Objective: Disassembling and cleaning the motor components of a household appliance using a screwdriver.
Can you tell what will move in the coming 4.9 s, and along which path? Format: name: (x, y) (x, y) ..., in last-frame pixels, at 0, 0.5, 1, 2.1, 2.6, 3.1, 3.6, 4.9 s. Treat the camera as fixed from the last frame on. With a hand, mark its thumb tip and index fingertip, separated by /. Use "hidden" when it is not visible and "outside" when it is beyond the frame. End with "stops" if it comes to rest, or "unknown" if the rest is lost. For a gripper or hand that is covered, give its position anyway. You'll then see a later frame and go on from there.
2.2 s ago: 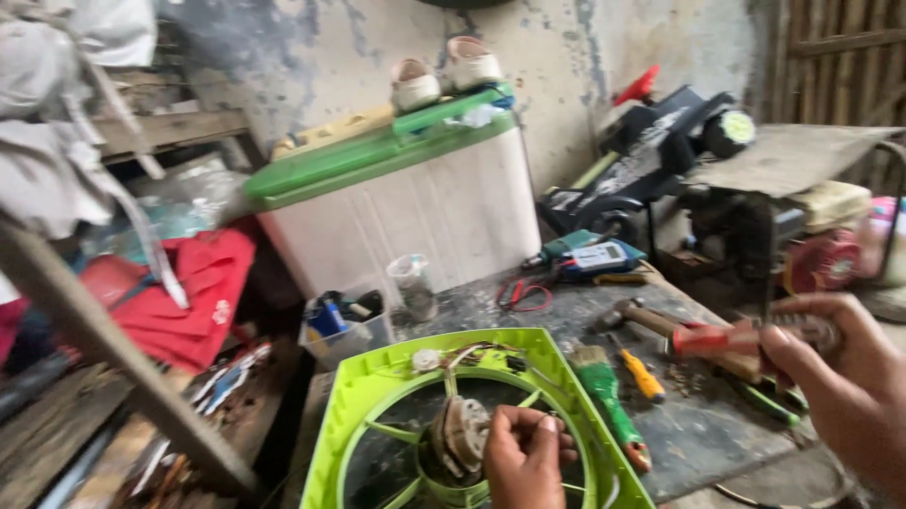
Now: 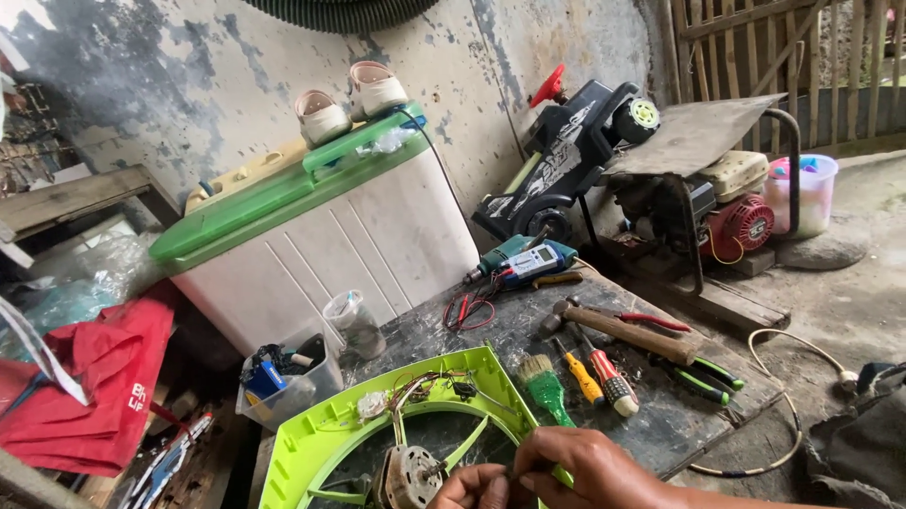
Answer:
motor stator with copper windings: (403, 484) (403, 484) (403, 484) hidden (401, 505) (385, 495) (403, 497) (403, 507)
metal motor end cover with rotor: (419, 474) (419, 474) (419, 474) hidden (426, 492) (405, 477) (421, 484) (426, 491)
right hand: (528, 474)/(521, 476) (533, 460)/(534, 465) (532, 448)/(559, 470) (640, 371)/(654, 379) outside/(441, 437) outside/(396, 440) outside/(408, 457) outside/(408, 449)

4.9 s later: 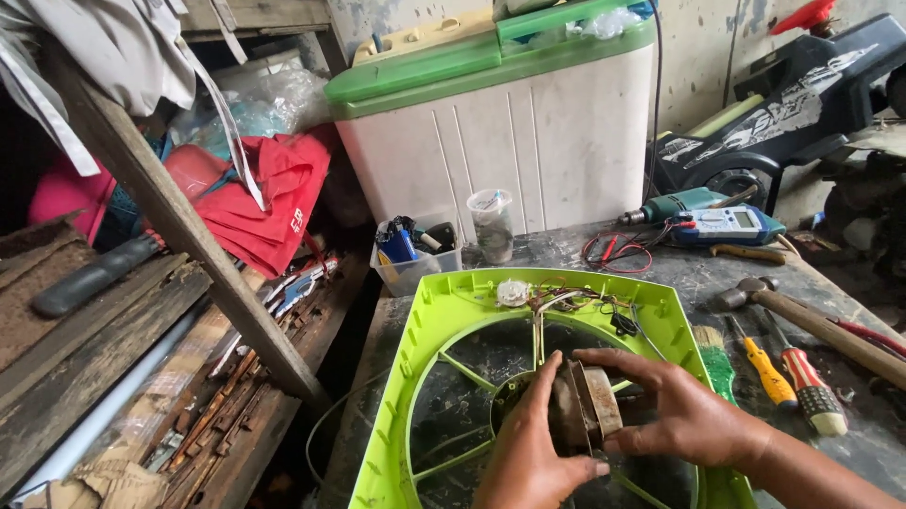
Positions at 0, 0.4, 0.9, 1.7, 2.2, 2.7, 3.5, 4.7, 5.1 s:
motor stator with copper windings: (566, 409) (567, 415) (565, 413) (551, 402) (559, 401) (558, 384) (553, 382) (542, 384) (534, 372)
metal motor end cover with rotor: (599, 404) (601, 410) (600, 406) (632, 384) (634, 387) (650, 352) (646, 349) (651, 356) (661, 357)
left hand: (605, 469)/(555, 349) (617, 476)/(559, 369) (606, 463)/(566, 374) (577, 448)/(536, 365) (587, 445)/(549, 362) (580, 430)/(540, 352) (565, 426)/(542, 349) (546, 394)/(509, 341) (652, 417)/(607, 343)
right hand: (605, 447)/(577, 358) (609, 451)/(578, 368) (609, 450)/(578, 367) (637, 425)/(608, 350) (636, 427)/(608, 353) (635, 390)/(626, 323) (657, 378)/(612, 327) (666, 375)/(623, 338) (661, 388)/(633, 333)

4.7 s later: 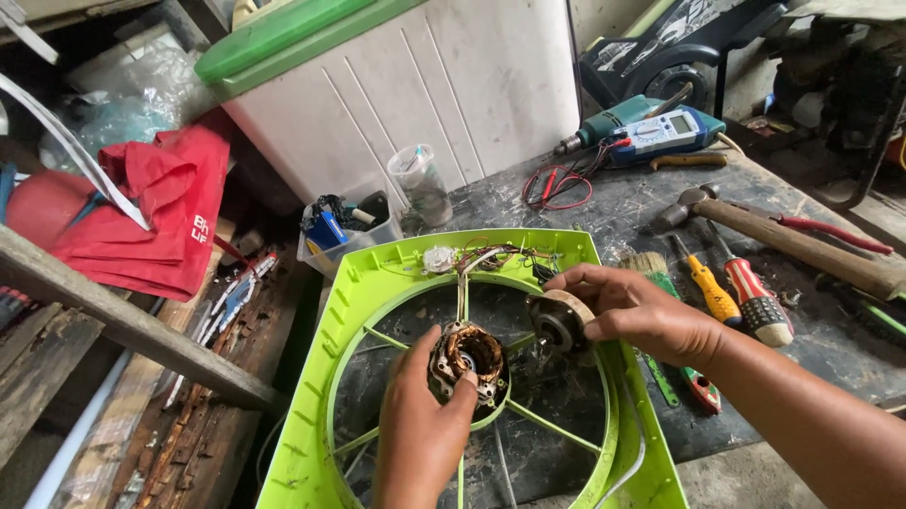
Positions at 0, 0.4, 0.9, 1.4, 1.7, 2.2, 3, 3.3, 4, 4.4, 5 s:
motor stator with copper windings: (469, 363) (459, 353) stops
metal motor end cover with rotor: (562, 321) (565, 323) (551, 343) (549, 355) (553, 362) (559, 355) (577, 357) (554, 353) (525, 355) (531, 358) (528, 342)
left hand: (473, 375)/(431, 324) (579, 380)/(524, 310) (596, 394)/(516, 298) (593, 402)/(512, 311) (596, 414)/(518, 313) (597, 403)/(527, 300) (600, 388)/(543, 322) (561, 364)/(524, 341) (502, 357)/(513, 346) (514, 368)/(500, 330) (522, 357)/(483, 321)
right hand: (588, 332)/(547, 296) (582, 350)/(553, 291) (574, 373)/(547, 310) (595, 334)/(583, 342) (594, 339)/(599, 354) (597, 326)/(554, 325) (582, 306)/(575, 365) (594, 301)/(580, 371) (553, 358)/(544, 346) (546, 349)/(544, 340) (532, 336)/(528, 321)

